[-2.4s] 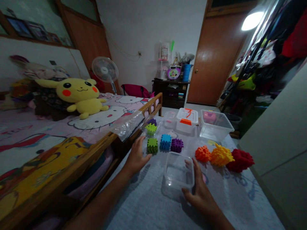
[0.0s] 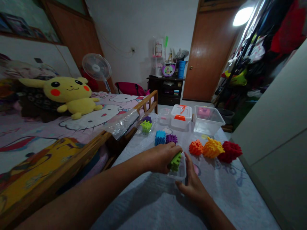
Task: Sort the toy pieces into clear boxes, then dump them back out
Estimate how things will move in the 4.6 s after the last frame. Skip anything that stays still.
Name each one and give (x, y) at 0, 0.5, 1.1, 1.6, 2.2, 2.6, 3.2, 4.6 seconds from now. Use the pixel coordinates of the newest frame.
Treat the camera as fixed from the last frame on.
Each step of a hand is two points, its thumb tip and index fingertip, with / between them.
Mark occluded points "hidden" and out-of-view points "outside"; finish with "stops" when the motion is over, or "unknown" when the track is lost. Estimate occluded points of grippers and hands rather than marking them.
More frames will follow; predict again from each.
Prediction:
stack of green toy pieces: (176, 161) (178, 167) (177, 169) (175, 167) (174, 170) stops
left hand: (169, 172)/(182, 156) (172, 175)/(182, 161) (173, 176)/(182, 163) (166, 172)/(181, 162) (171, 162)/(175, 161) (145, 133)/(142, 128) (154, 125)/(140, 117) (173, 188)/(182, 153)

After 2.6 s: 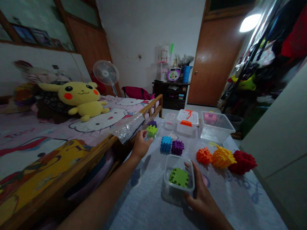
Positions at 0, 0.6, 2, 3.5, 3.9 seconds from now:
small clear plastic box: (179, 178) (179, 176) (181, 178) (160, 109) (160, 108)
stack of green toy pieces: (179, 178) (179, 178) (181, 180) (161, 109) (161, 108)
left hand: (151, 138)/(148, 132) (160, 130)/(146, 121) (181, 199)/(190, 161) (158, 115)/(163, 102) (159, 114)/(162, 101)
right hand: (183, 188)/(191, 162) (184, 189)/(191, 163) (182, 189)/(191, 164) (183, 191)/(189, 163) (186, 170)/(178, 172)

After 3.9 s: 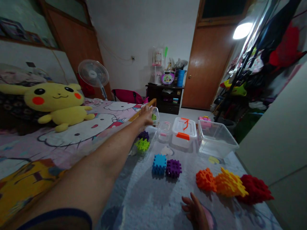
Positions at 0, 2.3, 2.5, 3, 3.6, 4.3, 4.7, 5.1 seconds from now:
small clear plastic box: (152, 118) (152, 126) (152, 126) (152, 126) (152, 126) (154, 124) stops
stack of green toy pieces: (153, 118) (152, 126) (152, 126) (152, 126) (152, 126) hidden hidden hidden
left hand: (151, 124)/(155, 109) (138, 141)/(131, 130) (138, 157)/(132, 149) (142, 152)/(138, 147) (141, 148)/(132, 137) (157, 125)/(156, 124) unknown
right hand: (184, 199)/(174, 200) (181, 208)/(178, 187) outside/(187, 192) outside/(189, 193) outside/(189, 193) outside/(188, 193) (182, 205)/(176, 191) (182, 211)/(177, 194)

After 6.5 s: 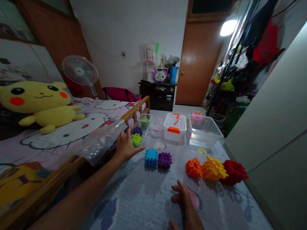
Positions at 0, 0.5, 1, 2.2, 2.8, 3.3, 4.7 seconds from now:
clear tray with lime and purple pieces: (136, 137) (135, 138) (135, 138) (134, 139) (131, 143) (126, 143) (126, 143)
left hand: (144, 144)/(131, 128) (140, 146)/(128, 131) (142, 142)/(133, 135) (145, 143)/(130, 132) (137, 147)/(129, 137) (137, 148)/(127, 134) unknown
right hand: (174, 224)/(178, 183) (174, 222)/(179, 183) (175, 221)/(178, 184) (175, 220)/(178, 184) (175, 220)/(179, 184) (175, 219)/(178, 184) (171, 208)/(173, 182)

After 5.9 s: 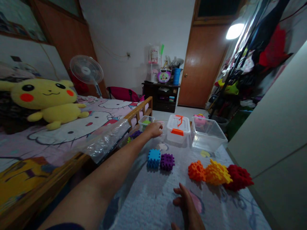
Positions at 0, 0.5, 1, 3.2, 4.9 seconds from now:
clear box with pink latches: (160, 131) (160, 131) hidden (175, 216) (173, 216)
clear lid with handle: (161, 125) (162, 125) hidden (175, 210) (174, 210)

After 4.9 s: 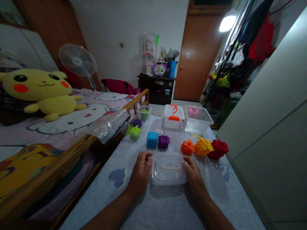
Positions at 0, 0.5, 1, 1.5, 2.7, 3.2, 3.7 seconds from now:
clear lid with handle: (169, 167) (169, 168) (169, 168) (155, 158) (138, 161) (137, 160) (136, 166)
left hand: (151, 159)/(153, 155) (169, 187)/(163, 157) (168, 189)/(163, 157) (156, 170)/(150, 148) (134, 178)/(139, 151) (140, 177)/(142, 151) (152, 149)/(157, 128)
right hand: (183, 161)/(180, 161) (182, 162)/(180, 164) (183, 162)/(178, 162) (182, 162)/(177, 161) (189, 165)/(188, 166) (187, 163)/(186, 167) (187, 160)/(187, 167)

